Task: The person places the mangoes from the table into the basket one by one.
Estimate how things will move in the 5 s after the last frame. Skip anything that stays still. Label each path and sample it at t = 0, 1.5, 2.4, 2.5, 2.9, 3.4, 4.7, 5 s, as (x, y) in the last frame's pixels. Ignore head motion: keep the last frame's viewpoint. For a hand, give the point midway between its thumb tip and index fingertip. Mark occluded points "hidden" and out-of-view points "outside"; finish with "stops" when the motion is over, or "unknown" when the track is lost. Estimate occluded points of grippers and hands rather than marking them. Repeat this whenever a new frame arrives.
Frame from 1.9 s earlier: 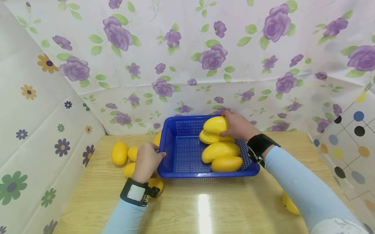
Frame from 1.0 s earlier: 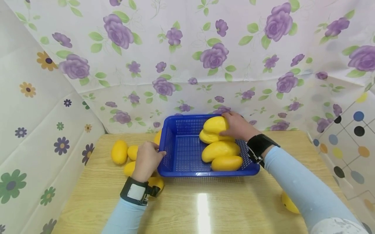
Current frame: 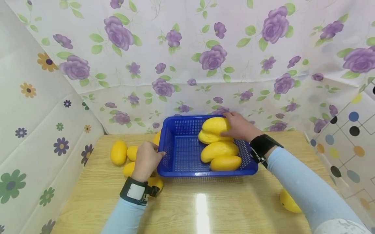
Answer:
large yellow mango: (291, 201) (291, 201) (291, 201) (307, 201) (303, 201) (297, 200) (287, 173) (276, 152)
right hand: (219, 124) (253, 137) (273, 179) (274, 182) (274, 185) (273, 184) (271, 157) (260, 139)

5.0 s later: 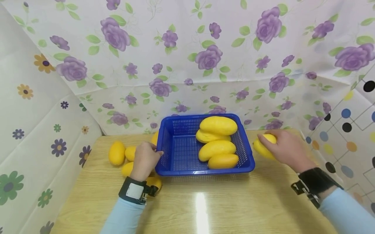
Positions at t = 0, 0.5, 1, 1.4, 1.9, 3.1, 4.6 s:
large yellow mango: (269, 147) (234, 130) (219, 131) (219, 133) (220, 135) (221, 137) (225, 137)
right hand: (256, 137) (224, 123) (211, 123) (207, 126) (206, 130) (213, 121) (242, 151)

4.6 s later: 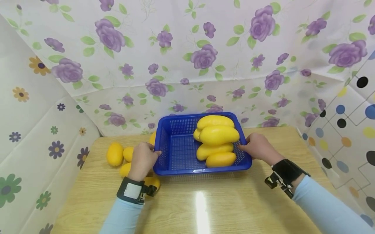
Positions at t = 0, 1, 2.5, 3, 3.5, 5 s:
small orange-yellow mango: (153, 138) (153, 138) (156, 135) (153, 133) (147, 122) (192, 159)
left hand: (157, 149) (142, 134) (156, 134) (153, 133) (147, 122) (190, 157)

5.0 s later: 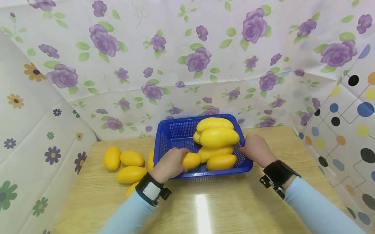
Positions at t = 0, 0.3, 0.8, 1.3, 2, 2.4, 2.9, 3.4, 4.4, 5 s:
small orange-yellow mango: (134, 190) (134, 190) (134, 190) (134, 190) (134, 190) (134, 190) (140, 189) (142, 190) (126, 176) (134, 146)
left hand: (187, 159) (188, 162) (189, 163) (184, 156) (139, 147) (145, 171) (150, 187) (150, 186) (131, 172) (140, 143)

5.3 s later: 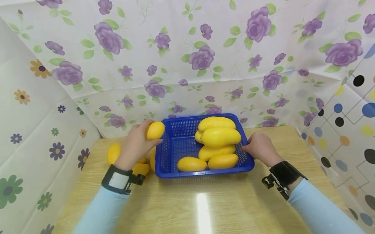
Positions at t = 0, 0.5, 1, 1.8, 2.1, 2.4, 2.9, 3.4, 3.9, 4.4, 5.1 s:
small orange-yellow mango: (153, 132) (177, 131) (183, 140) (186, 148) (187, 149) (187, 149) (185, 148) stops
left hand: (157, 130) (179, 131) (186, 140) (189, 148) (188, 147) (188, 146) (187, 145) (183, 135) (146, 138) (139, 158) (140, 167)

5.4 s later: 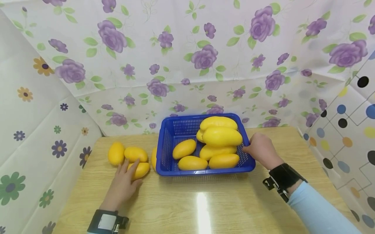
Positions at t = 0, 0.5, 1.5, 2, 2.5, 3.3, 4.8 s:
small orange-yellow mango: (136, 171) (134, 175) (126, 171) (132, 144) (152, 122) (181, 117) (184, 136)
left hand: (139, 167) (135, 171) (127, 167) (132, 141) (153, 121) (179, 117) (182, 133)

